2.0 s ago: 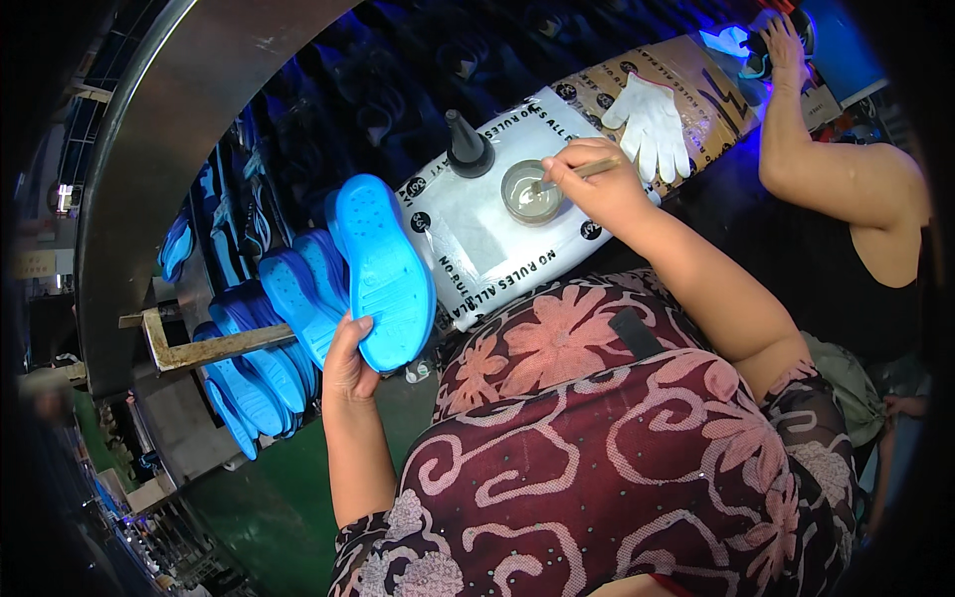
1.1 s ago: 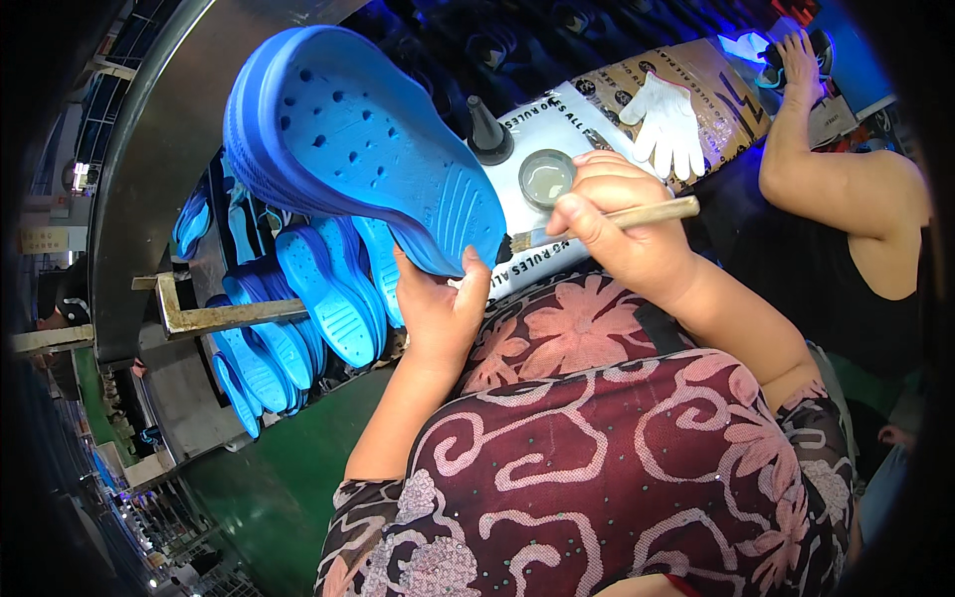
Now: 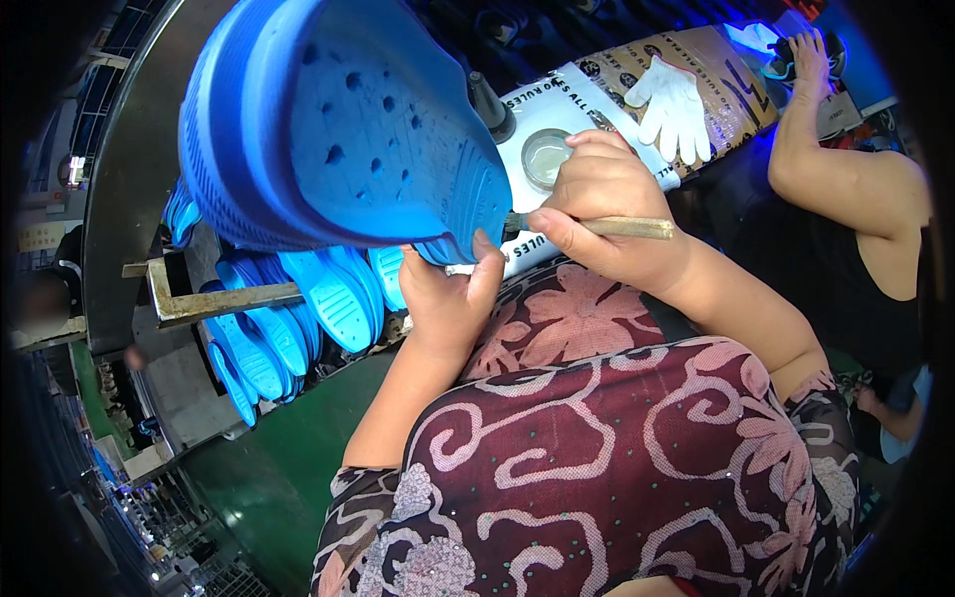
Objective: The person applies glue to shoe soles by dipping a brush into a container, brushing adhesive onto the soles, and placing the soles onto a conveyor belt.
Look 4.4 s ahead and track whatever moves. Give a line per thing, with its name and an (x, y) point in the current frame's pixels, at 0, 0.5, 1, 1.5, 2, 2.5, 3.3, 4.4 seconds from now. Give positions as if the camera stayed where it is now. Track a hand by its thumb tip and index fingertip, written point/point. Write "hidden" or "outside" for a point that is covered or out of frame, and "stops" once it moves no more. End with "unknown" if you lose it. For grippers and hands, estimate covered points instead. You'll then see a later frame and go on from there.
wooden-handled glue brush: (591, 225) (599, 232) (622, 208) (705, 201) (712, 191) (641, 187) (651, 182) (597, 221)
blue shoe sole: (358, 137) (332, 168) (332, 197) (661, 38) hidden hidden hidden hidden
blue shoe sole: (331, 296) (331, 296) (331, 296) (331, 296) (323, 282) (319, 276) (324, 273) (351, 157)
left hand: (484, 237)/(440, 205) (487, 235)/(473, 221) (472, 230)/(452, 200) (637, 249)/(598, 108) unknown
right hand: (539, 218)/(564, 224) (542, 226)/(565, 229) (568, 194)/(588, 208) (674, 177)/(668, 201) (698, 166)/(687, 189) (621, 166)/(610, 194) (636, 153)/(625, 184) (546, 214)/(561, 223)

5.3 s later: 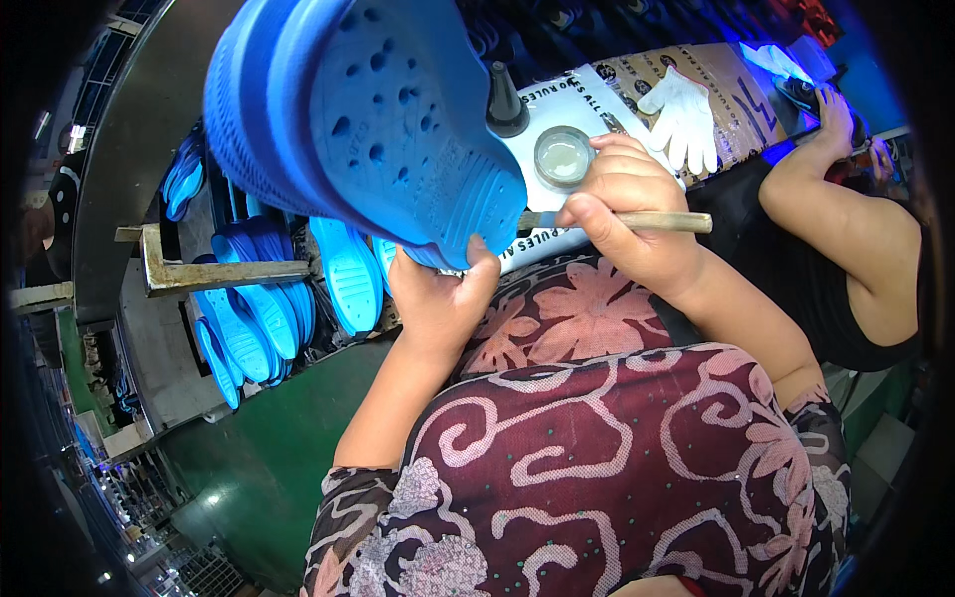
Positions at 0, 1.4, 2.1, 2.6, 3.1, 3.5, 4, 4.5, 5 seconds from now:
wooden-handled glue brush: (615, 219) (725, 209) (684, 195) (673, 179) (586, 155) (641, 140) (617, 216) (615, 217) (606, 229)
blue shoe sole: (385, 261) (385, 261) (385, 261) (405, 210) (426, 229) (379, 181) (369, 98) (357, 107) (349, 119)
right hand: (564, 212)/(580, 222) (716, 185)/(703, 206) (672, 172)/(655, 193) (657, 155)/(642, 171) (568, 148)/(577, 156) (629, 113)/(616, 137) (571, 201)/(579, 218) (564, 199)/(576, 218) (554, 216)/(570, 223)

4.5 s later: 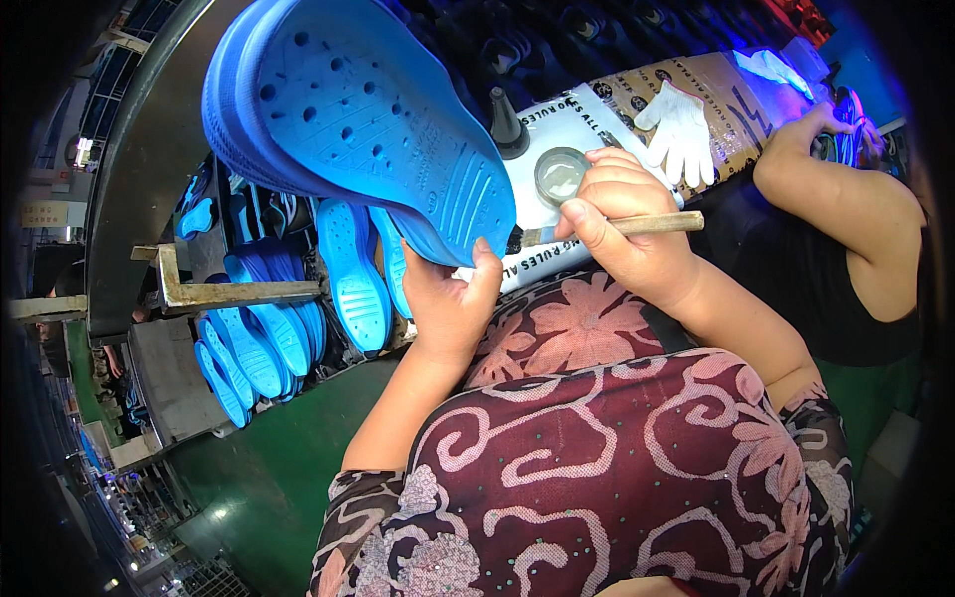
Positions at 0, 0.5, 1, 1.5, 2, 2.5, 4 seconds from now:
wooden-handled glue brush: (612, 228) (604, 240) (595, 246) (592, 247) (674, 220) (715, 218) (674, 208)
blue shoe sole: (373, 134) (363, 142) (334, 164) (326, 191) (303, 138) hidden hidden
blue shoe sole: (355, 276) (355, 276) (355, 276) (355, 276) hidden hidden (365, 225)
left hand: (483, 244)/(438, 211) (480, 250)/(437, 216) (482, 248)/(434, 215) (486, 254)/(455, 226) (448, 234)/(372, 185) unknown
right hand: (563, 213)/(576, 231) (555, 230)/(570, 235) (545, 240)/(563, 244) (547, 239)/(563, 244) (636, 198)/(644, 219) (699, 191)/(689, 213) (655, 178)/(641, 208)

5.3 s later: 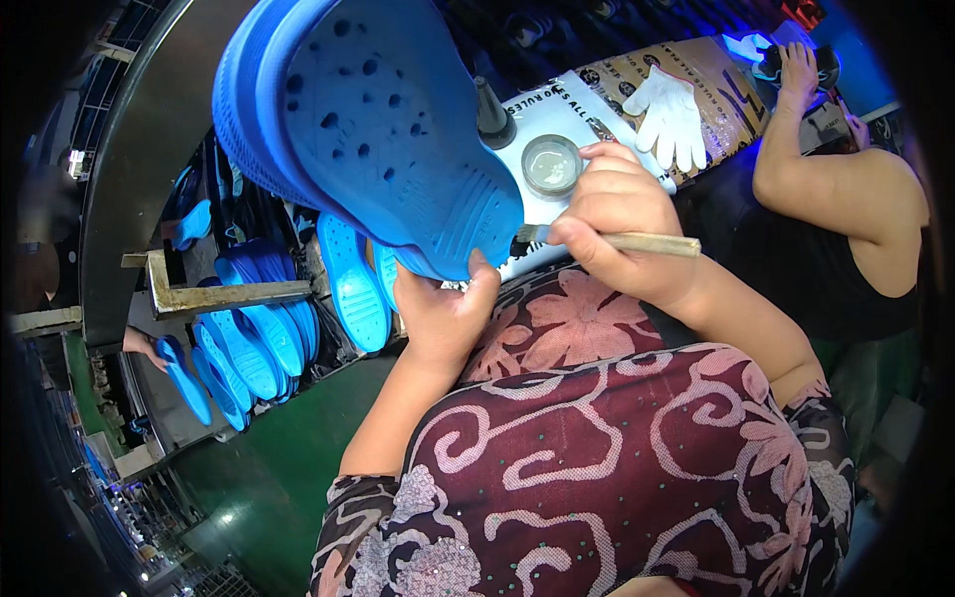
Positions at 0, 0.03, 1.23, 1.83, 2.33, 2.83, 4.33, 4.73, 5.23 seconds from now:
wooden-handled glue brush: (609, 240) (604, 242) (650, 223) (725, 201) (710, 198) (669, 171) (601, 215) (583, 217) (587, 215)
blue shoe sole: (380, 142) (379, 141) (291, 142) hidden hidden hidden hidden hidden hidden
blue shoe sole: (385, 276) (385, 276) (385, 276) (385, 276) (385, 276) (399, 232) (340, 162) (327, 162) (324, 163)
left hand: (478, 255)/(440, 217) (480, 253)/(443, 218) (457, 236)/(430, 201) unknown
right hand: (557, 227)/(581, 234) (555, 230)/(579, 236) (604, 207)/(616, 223) (711, 176)/(699, 199) (702, 172)/(687, 195) (644, 148)/(632, 173) (556, 194)/(561, 215) (533, 205)/(553, 218) (531, 205)/(552, 213)

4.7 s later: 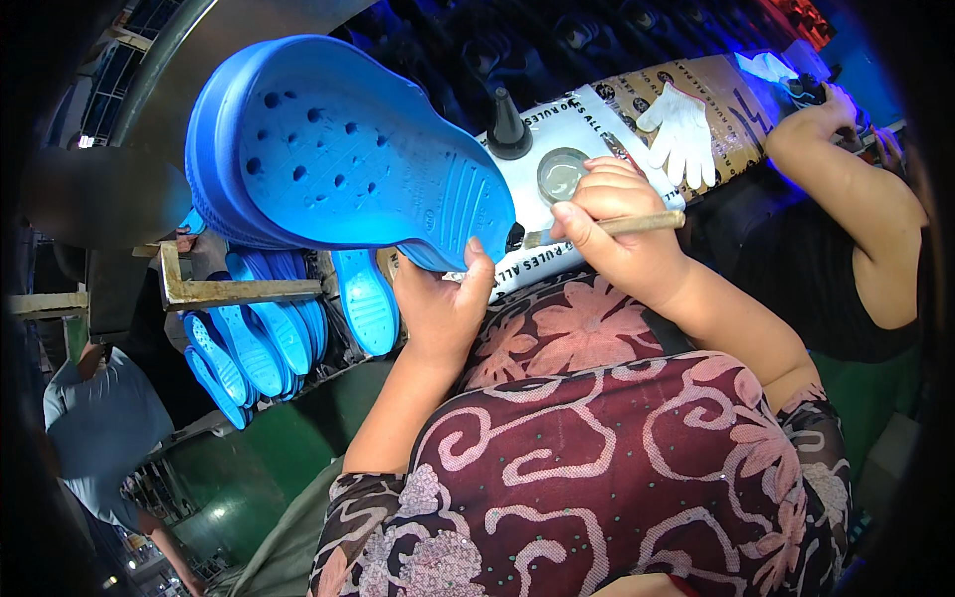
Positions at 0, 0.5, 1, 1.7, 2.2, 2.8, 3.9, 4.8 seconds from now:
wooden-handled glue brush: (603, 230) (607, 227) (604, 240) (604, 228) (607, 250) (683, 211) (657, 199) (643, 213)
blue shoe sole: (358, 161) (354, 163) (352, 168) (332, 195) (335, 181) (575, 49) hidden hidden
blue shoe sole: (364, 296) (364, 296) (364, 296) (364, 296) (364, 296) (364, 296) (351, 283) (368, 187)
left hand: (476, 244)/(446, 216) (472, 245)/(440, 221) (478, 244)/(445, 219) (475, 247)/(434, 213) (477, 245)/(442, 219) (517, 262)/(500, 157) (350, 320)/(330, 313) (452, 269)/(415, 235)
right hand: (556, 216)/(574, 230) (554, 216)/(573, 224) (551, 233)/(572, 238) (549, 224)/(571, 231) (553, 235)/(574, 239) (656, 185)/(658, 212) (642, 176)/(633, 200) (608, 184)/(603, 216)

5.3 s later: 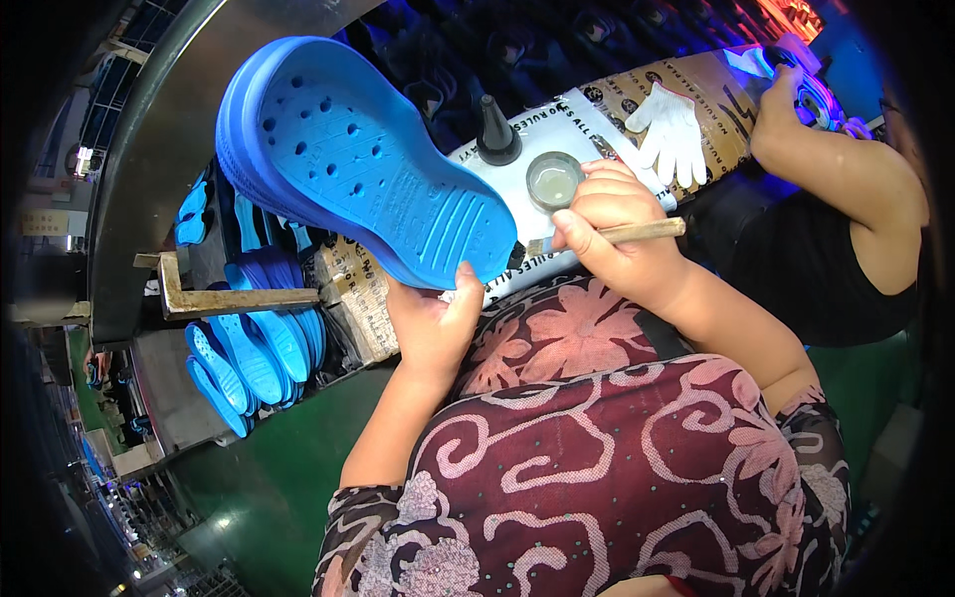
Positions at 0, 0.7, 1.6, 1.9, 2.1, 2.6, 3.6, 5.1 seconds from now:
wooden-handled glue brush: (606, 236) (601, 249) (597, 257) (625, 246) (665, 222) (713, 213) (584, 202) (630, 210)
blue shoe sole: (370, 172) (369, 166) (339, 180) (329, 168) (316, 158) hidden hidden hidden
stack of blue shoe soles: (281, 316) (281, 316) (281, 316) (281, 316) (281, 316) (286, 318) (290, 319) (414, 268)
left hand: (465, 265)/(425, 229) (474, 263)/(448, 232) (477, 266)/(458, 245) (469, 255)/(445, 231) (431, 245)/(386, 191) unknown
right hand: (556, 224)/(574, 240) (553, 238)/(571, 243) (550, 246)/(571, 248) (575, 230)/(596, 238) (625, 199)/(633, 221) (692, 188)/(684, 208) (558, 175)/(565, 207) (606, 184)/(601, 213)

